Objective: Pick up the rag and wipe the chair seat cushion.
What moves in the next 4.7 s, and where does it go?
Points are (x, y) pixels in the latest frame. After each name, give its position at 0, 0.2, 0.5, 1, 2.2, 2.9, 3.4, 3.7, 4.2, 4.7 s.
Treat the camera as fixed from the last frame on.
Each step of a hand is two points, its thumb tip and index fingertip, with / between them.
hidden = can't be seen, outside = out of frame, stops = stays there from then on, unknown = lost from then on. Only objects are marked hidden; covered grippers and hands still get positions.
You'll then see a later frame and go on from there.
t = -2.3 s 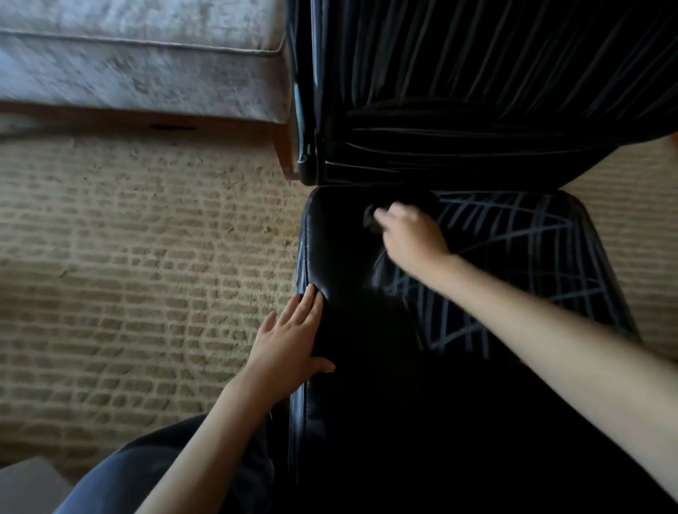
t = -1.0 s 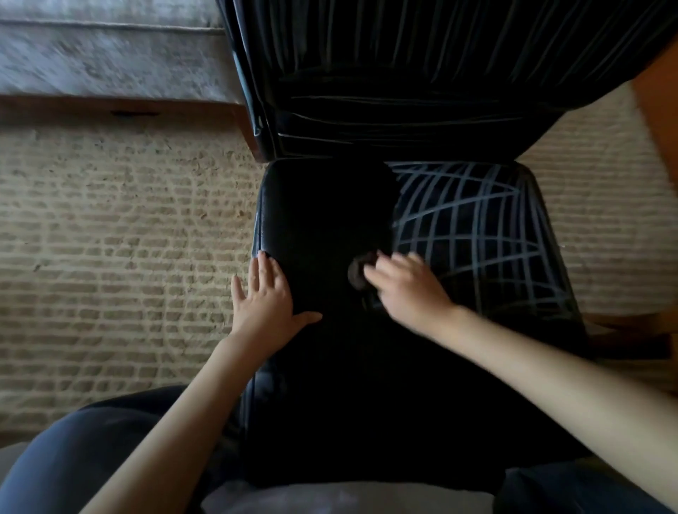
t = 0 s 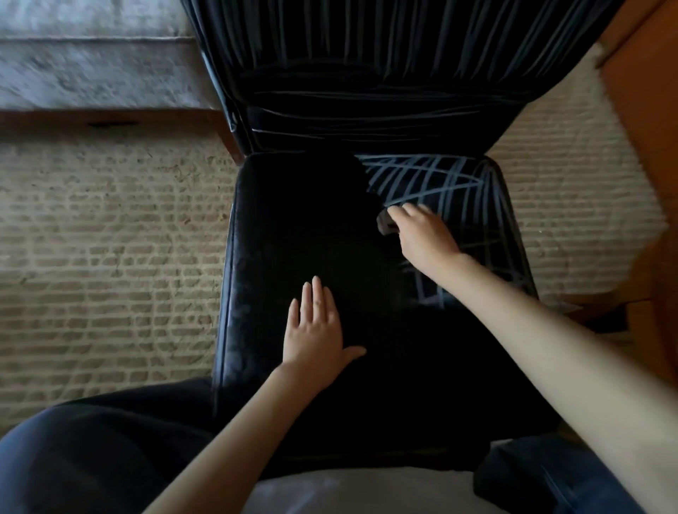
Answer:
small dark brown rag: (388, 221) (386, 290) (424, 247) (431, 277) (500, 316) (505, 357) (495, 397) (449, 435) (496, 363) (528, 320)
black leather swivel chair: (376, 207) (374, 208) (378, 208) (390, 219) (422, 223) (430, 232) (429, 238) (429, 241) (433, 229) (452, 231)
left hand: (364, 338)/(324, 281) (361, 341)/(320, 279) (353, 340)/(319, 276) (336, 334)/(334, 276) (333, 341)/(351, 285) (423, 390)/(396, 311) (417, 389)/(394, 312) (418, 389)/(394, 312) (423, 389)/(398, 313) (394, 386)/(379, 308)
right hand: (414, 231)/(398, 217) (408, 300)/(391, 294) (448, 250)/(438, 249) (458, 287)/(447, 286) (521, 334)/(512, 320) (519, 377)/(513, 357) (501, 410)/(495, 399) (463, 460)/(455, 433) (512, 380)/(503, 366) (542, 326)/(541, 314)

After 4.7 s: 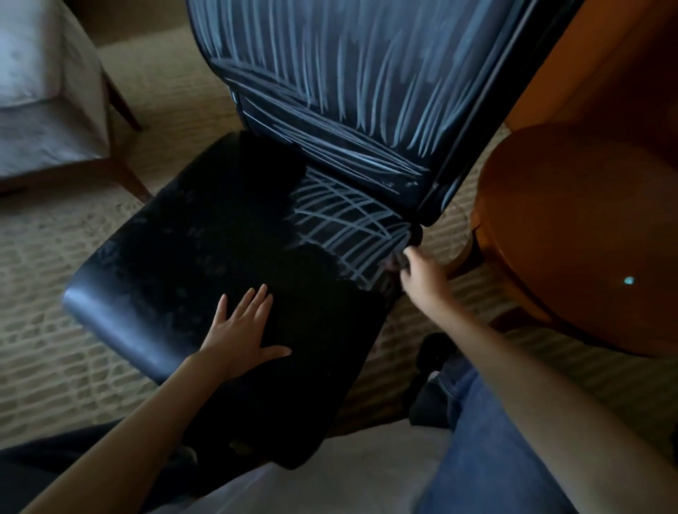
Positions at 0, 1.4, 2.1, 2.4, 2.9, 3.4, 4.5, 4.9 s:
small dark brown rag: (395, 263) (375, 275) (318, 314) (323, 283) (280, 290) (266, 282) (287, 201) (336, 197)
black leather swivel chair: (307, 207) (320, 220) (315, 221) (312, 217) (313, 213) (308, 209) (312, 197) (315, 195)
left hand: (292, 346)/(269, 288) (298, 346)/(270, 284) (296, 346)/(270, 284) (266, 302)/(248, 252) (267, 304)/(242, 250) (268, 303)/(241, 250) (262, 276)/(240, 219) (265, 255)/(251, 200)
right hand: (405, 264)/(404, 256) (374, 301)/(368, 293) (333, 317)/(328, 315) (334, 300)/(326, 288) (296, 303)/(287, 297) (286, 287)/(273, 281) (296, 196)/(292, 198) (341, 200)/(346, 194)

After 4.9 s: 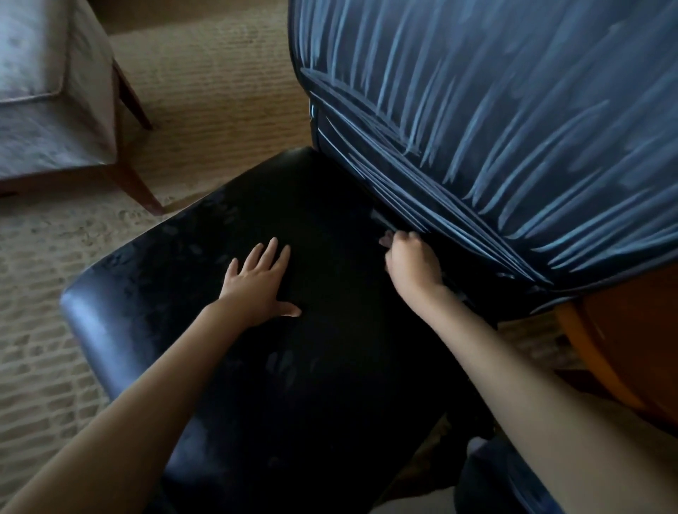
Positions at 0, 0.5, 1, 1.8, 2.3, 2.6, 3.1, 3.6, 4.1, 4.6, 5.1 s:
small dark brown rag: (388, 240) (412, 249) (369, 248) (450, 296) (425, 326) (493, 333) (291, 495) (298, 426) (320, 315) (173, 362) (115, 236)
black leather swivel chair: (366, 238) (368, 242) (366, 235) (379, 245) (376, 251) (372, 250) (365, 263) (364, 278) (331, 255) (288, 246) (229, 237)
left hand: (302, 310)/(287, 239) (303, 308)/(286, 241) (303, 309)/(286, 242) (352, 368)/(330, 289) (352, 369)/(330, 291) (353, 365)/(329, 289) (183, 414)/(130, 412) (193, 452)/(198, 467) (226, 507)/(234, 506) (109, 478)/(123, 477) (180, 485)/(170, 478)
right hand: (395, 244)/(399, 236) (431, 251)/(431, 242) (382, 253)/(375, 235) (464, 310)/(464, 304) (431, 339)/(433, 329) (500, 339)/(501, 328) outside (314, 445)/(306, 425) (335, 328)/(331, 306) (193, 360)/(180, 347) (119, 231)/(125, 225)

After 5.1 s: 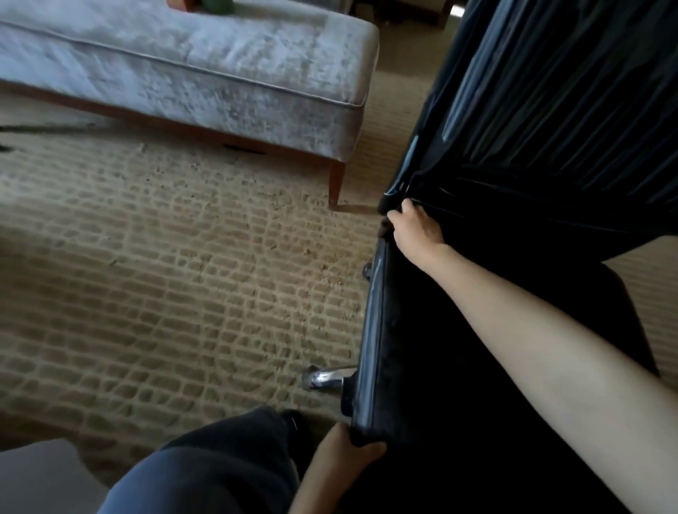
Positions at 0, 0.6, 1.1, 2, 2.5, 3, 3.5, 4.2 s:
small dark brown rag: (389, 226) (374, 341) (363, 349) (342, 393) (338, 455) (648, 473) outside (676, 420)
black leather swivel chair: (509, 270) (504, 275) (503, 281) (497, 292) (509, 288) (526, 287) (523, 292) (502, 297)
left hand: (384, 447)/(363, 435) (388, 454)/(373, 446) (382, 435)/(367, 434) (377, 498)/(363, 503) (371, 497)/(365, 491) (397, 457)/(354, 471) outside (506, 508)/outside
right hand: (399, 224)/(397, 221) (369, 401)/(369, 384) (354, 376)/(356, 367) (339, 423)/(339, 410) (343, 453)/(335, 440) (658, 468)/(641, 438) outside outside/(677, 409)

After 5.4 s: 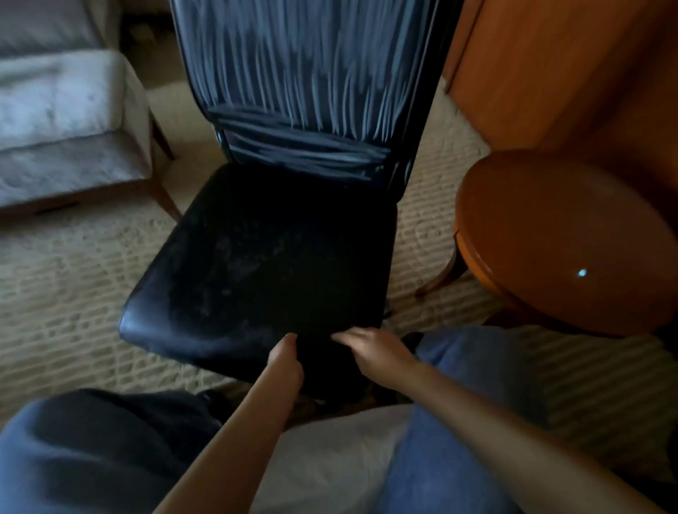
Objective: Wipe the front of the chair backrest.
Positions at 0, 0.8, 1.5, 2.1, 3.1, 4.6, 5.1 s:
small dark brown rag: (352, 341) outside outside outside outside outside outside
black leather swivel chair: (297, 201) (304, 21) outside outside outside outside outside
left hand: (300, 328)/(306, 341) outside outside outside outside outside outside
right hand: (351, 347)/(330, 333) outside outside outside outside outside outside

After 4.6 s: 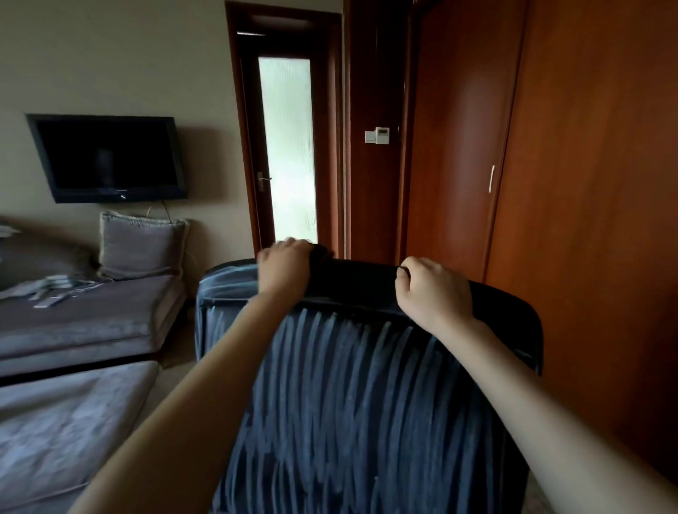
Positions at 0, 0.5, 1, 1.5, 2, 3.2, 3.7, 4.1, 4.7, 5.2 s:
small dark brown rag: (316, 258) (273, 262) (262, 268) (203, 270) (245, 268) (202, 303) (402, 315) (367, 318) (535, 376) (539, 341)
black leather swivel chair: (371, 397) (371, 395) (362, 392) (359, 389) (382, 404) (365, 419) (377, 441) (388, 471) (389, 482) (391, 476)
left hand: (302, 247)/(309, 241) (256, 256)/(261, 247) (248, 275)/(251, 256) (198, 267)/(194, 272) (228, 272)/(228, 264) (189, 293)/(187, 292) (379, 299)/(378, 291) (342, 293)/(339, 286) (513, 338)/(506, 331) (505, 322)/(506, 307)
right hand: (403, 265)/(404, 272) (397, 266)/(408, 275) (342, 261)/(338, 255) (336, 264)/(341, 261) (354, 269)/(348, 256) (406, 277)/(429, 283) (431, 273)/(445, 284) (499, 296)/(511, 290) (550, 304)/(532, 310) (574, 319)/(544, 306)

